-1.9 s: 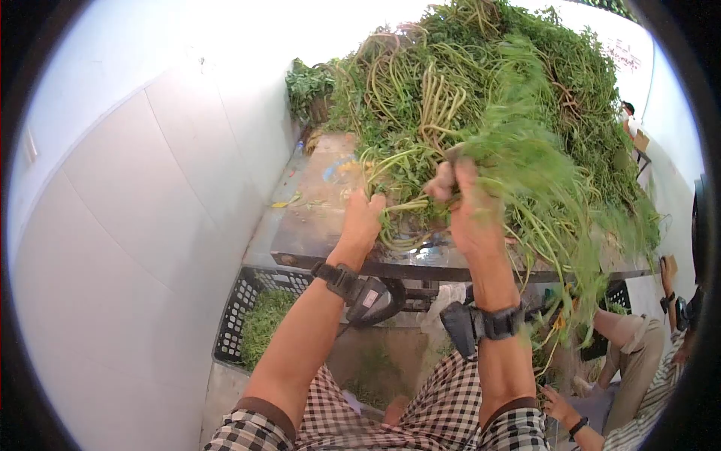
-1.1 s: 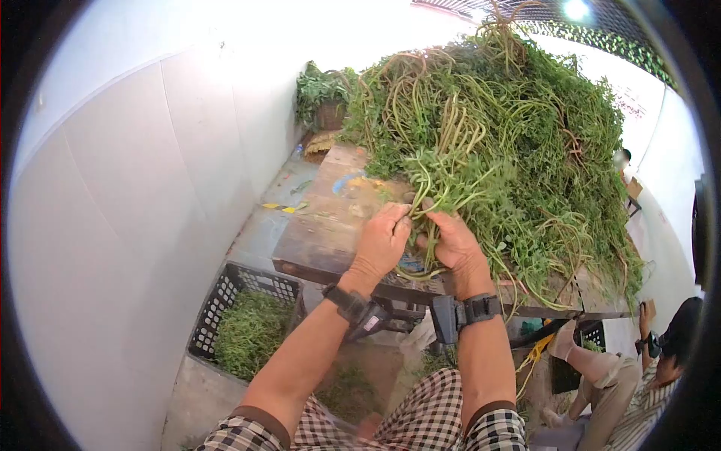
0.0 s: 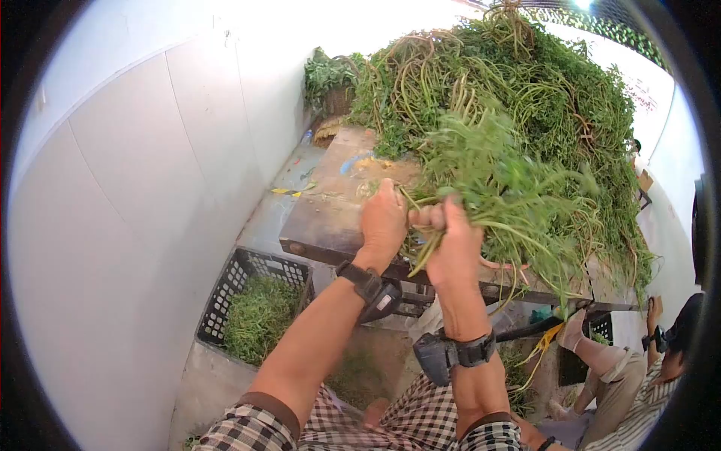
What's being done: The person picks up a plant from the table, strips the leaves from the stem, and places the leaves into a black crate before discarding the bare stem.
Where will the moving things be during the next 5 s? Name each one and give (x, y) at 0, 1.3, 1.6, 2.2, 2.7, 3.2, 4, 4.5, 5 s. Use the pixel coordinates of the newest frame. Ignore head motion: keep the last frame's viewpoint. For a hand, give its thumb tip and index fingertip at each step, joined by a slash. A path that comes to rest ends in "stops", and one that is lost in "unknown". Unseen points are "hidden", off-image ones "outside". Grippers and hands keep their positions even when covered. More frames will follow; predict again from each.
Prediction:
bunch of leafy green stems: (484, 180) (542, 240) (538, 243) (517, 202) (482, 165) (490, 177) (583, 179) (621, 266) (576, 272)
plant root with stem stubs: (397, 192) (380, 183) (380, 189) (398, 198) (407, 206) (399, 198) (398, 196) (396, 195) (384, 171)
left hand: (395, 193)/(390, 195) (382, 185)/(378, 180) (390, 194)/(386, 186) (401, 203)/(404, 192) (405, 204)/(403, 195) (400, 201)/(403, 195) (404, 203)/(402, 199) (402, 199)/(396, 195) (390, 175)/(384, 169)
right hand: (451, 192)/(443, 202) (503, 234)/(495, 235) (498, 238)/(490, 236) (473, 223)/(466, 217) (433, 193)/(432, 194) (449, 199)/(446, 216) (565, 181)/(556, 179) (622, 245)/(611, 254) (531, 274)/(530, 276)

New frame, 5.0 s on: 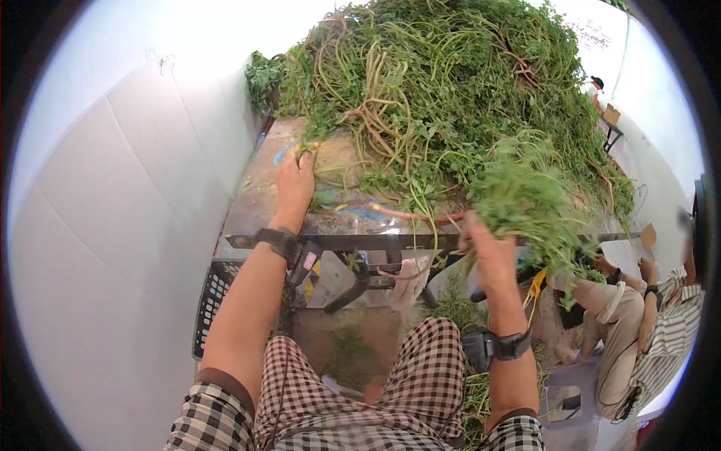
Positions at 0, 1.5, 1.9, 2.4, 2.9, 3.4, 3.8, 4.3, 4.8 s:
bunch of leafy green stems: (524, 203) (547, 268) (500, 318) (452, 325) (444, 321) (429, 317) (435, 315) (441, 304) (424, 310)
plant root with stem stubs: (304, 151) (326, 200) (324, 195) (313, 202) (310, 195) (301, 195) (304, 194) (315, 204) (315, 204)
long thin pinkish stem: hidden (475, 309) hidden hidden hidden hidden (439, 392) (444, 385) (438, 382)
left hand: (309, 153)/(305, 149) (333, 212)/(329, 197) (324, 208)/(319, 196) (321, 207)/(317, 194) (319, 194)/(315, 187) (313, 191)/(308, 185) (313, 198)/(313, 190) (304, 363)/(311, 360) (341, 389)/(347, 384)
right hand: (471, 215)/(473, 218) (541, 280)/(533, 289) (473, 353)/(474, 362) (441, 363)/(443, 353) (443, 353)/(442, 351) (430, 352)/(437, 347) (430, 355)/(442, 354) (437, 351)/(442, 344) (438, 335)/(423, 335)

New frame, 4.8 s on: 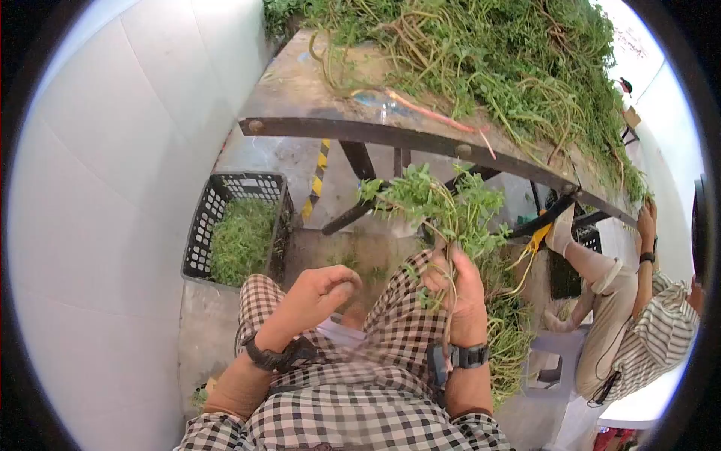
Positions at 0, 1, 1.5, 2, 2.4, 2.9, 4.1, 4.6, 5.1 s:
bunch of leafy green stems: (445, 212) (394, 243) (391, 245) (392, 246) (390, 250) (392, 247) (385, 247) (382, 252) (381, 253)
long thin pinkish stem: (452, 295) (422, 316) (418, 308) (416, 315) stops
handful of leafy sprigs: hidden hidden hidden hidden hidden hidden (343, 286) (308, 296) (299, 295)
left hand: (349, 290)/(355, 286) (368, 277)/(371, 265) (356, 282)/(356, 278) (329, 260)/(338, 262) (391, 305)/(393, 297) (360, 284)/(363, 276) (345, 275)/(346, 272) (300, 249)/(301, 248) (346, 285)/(350, 274)
right hand: (457, 241)/(440, 241) (400, 276)/(390, 270) (396, 273)/(384, 272) (389, 274)/(385, 270) (388, 271)/(380, 268) (390, 274)/(389, 275) (379, 281)/(379, 277) (385, 280)/(383, 276) (382, 285)/(381, 278)

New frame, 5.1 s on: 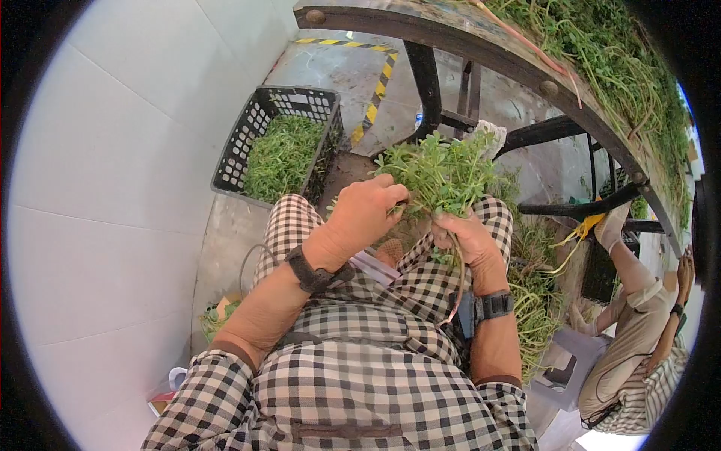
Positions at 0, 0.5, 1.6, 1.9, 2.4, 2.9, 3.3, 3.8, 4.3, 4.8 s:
bunch of leafy green stems: (442, 178) (447, 173) (471, 172) (476, 174) (484, 183) (458, 172) (457, 176) (453, 180) (453, 179) (445, 176)
long thin pinkish stem: (461, 265) (453, 259) (433, 217) (506, 266) (609, 353) hidden hidden hidden hidden hidden
handful of leafy sprigs: (336, 210) (365, 217) (362, 221) (337, 162) (523, 310) (359, 233) (392, 193) (358, 189) (390, 218) (379, 222)
left hand: (394, 207)/(401, 195) (373, 178)/(380, 178) (384, 197)/(384, 202) (325, 141)/(321, 135) (543, 296)/(565, 272) (369, 182)/(372, 182) (417, 189)/(421, 182) (420, 212)/(424, 198) (393, 179)/(397, 180) (392, 181)/(391, 175)
right hand: (436, 217)/(436, 208) (440, 206)/(439, 200) (454, 195)/(450, 192) (452, 194)/(446, 189) (458, 214)/(452, 201) (454, 203)/(447, 197) (454, 207)/(448, 200) (448, 211)/(444, 200) (449, 214)/(449, 204) (443, 214)/(440, 205)

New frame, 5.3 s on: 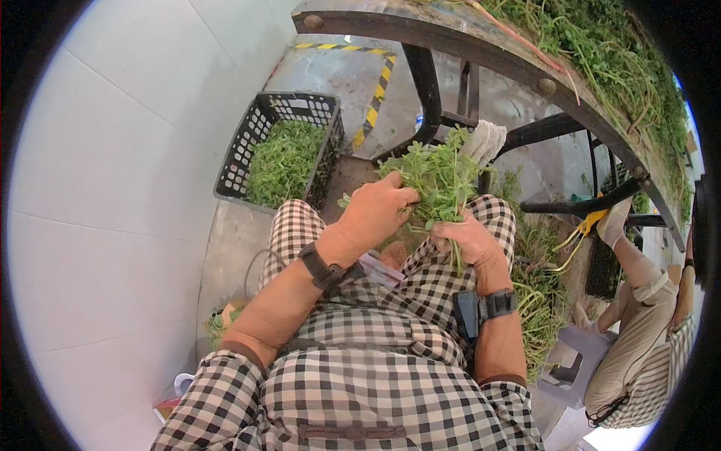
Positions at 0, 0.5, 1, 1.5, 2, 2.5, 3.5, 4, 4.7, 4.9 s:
bunch of leafy green stems: (437, 183) (435, 184) (437, 182) (433, 179) (445, 176) (456, 174) (598, 333) (588, 332) (575, 329) (579, 313)
handful of leafy sprigs: (347, 203) (373, 224) (393, 240) (403, 238) (357, 219) (349, 216) (374, 227) (371, 225) (405, 233) (421, 243)
left hand: (405, 211)/(409, 200) (381, 175)/(387, 176) (408, 206)/(411, 191) (407, 206)/(407, 195) (350, 169)/(357, 176) (337, 160)/(340, 169) (388, 165)/(385, 172) (381, 162)/(377, 170) (423, 146)/(420, 157) (442, 168)/(440, 176)
right hand: (435, 227)/(431, 216) (439, 225)/(437, 211) (438, 223)/(435, 211) (437, 221)/(435, 210) (446, 213)/(444, 210) (447, 211)/(443, 205) (578, 345)/(578, 345) (577, 333)/(573, 329) (569, 329)/(565, 326) (565, 318)/(564, 315)

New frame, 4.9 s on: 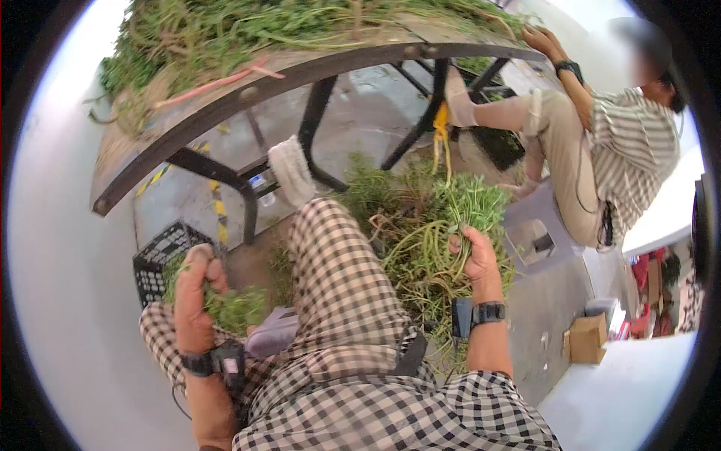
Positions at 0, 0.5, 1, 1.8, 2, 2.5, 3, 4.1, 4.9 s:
bunch of leafy green stems: (473, 209) (251, 242) (238, 246) (240, 252) (236, 257) (241, 253) (242, 237) (235, 265) (241, 256)
handful of leafy sprigs: (234, 307) (208, 314) (216, 322) (207, 324) (207, 324) (202, 323) (220, 316) (209, 319) (221, 306)
left hand: (201, 251)/(210, 254) (246, 288)/(241, 276) (254, 296)/(251, 289) (240, 299)/(237, 291) (240, 299)/(236, 291) (234, 294)/(230, 287) (198, 285)/(201, 284) (242, 293)/(235, 285) (189, 285)/(195, 284)
right hand: (463, 226)/(461, 224) (282, 265)/(280, 258) (257, 268)/(258, 267) (259, 278)/(261, 275) (260, 283)/(261, 278) (261, 274)/(262, 274) (254, 259)/(260, 257) (255, 287)/(256, 283) (257, 281)/(262, 280)

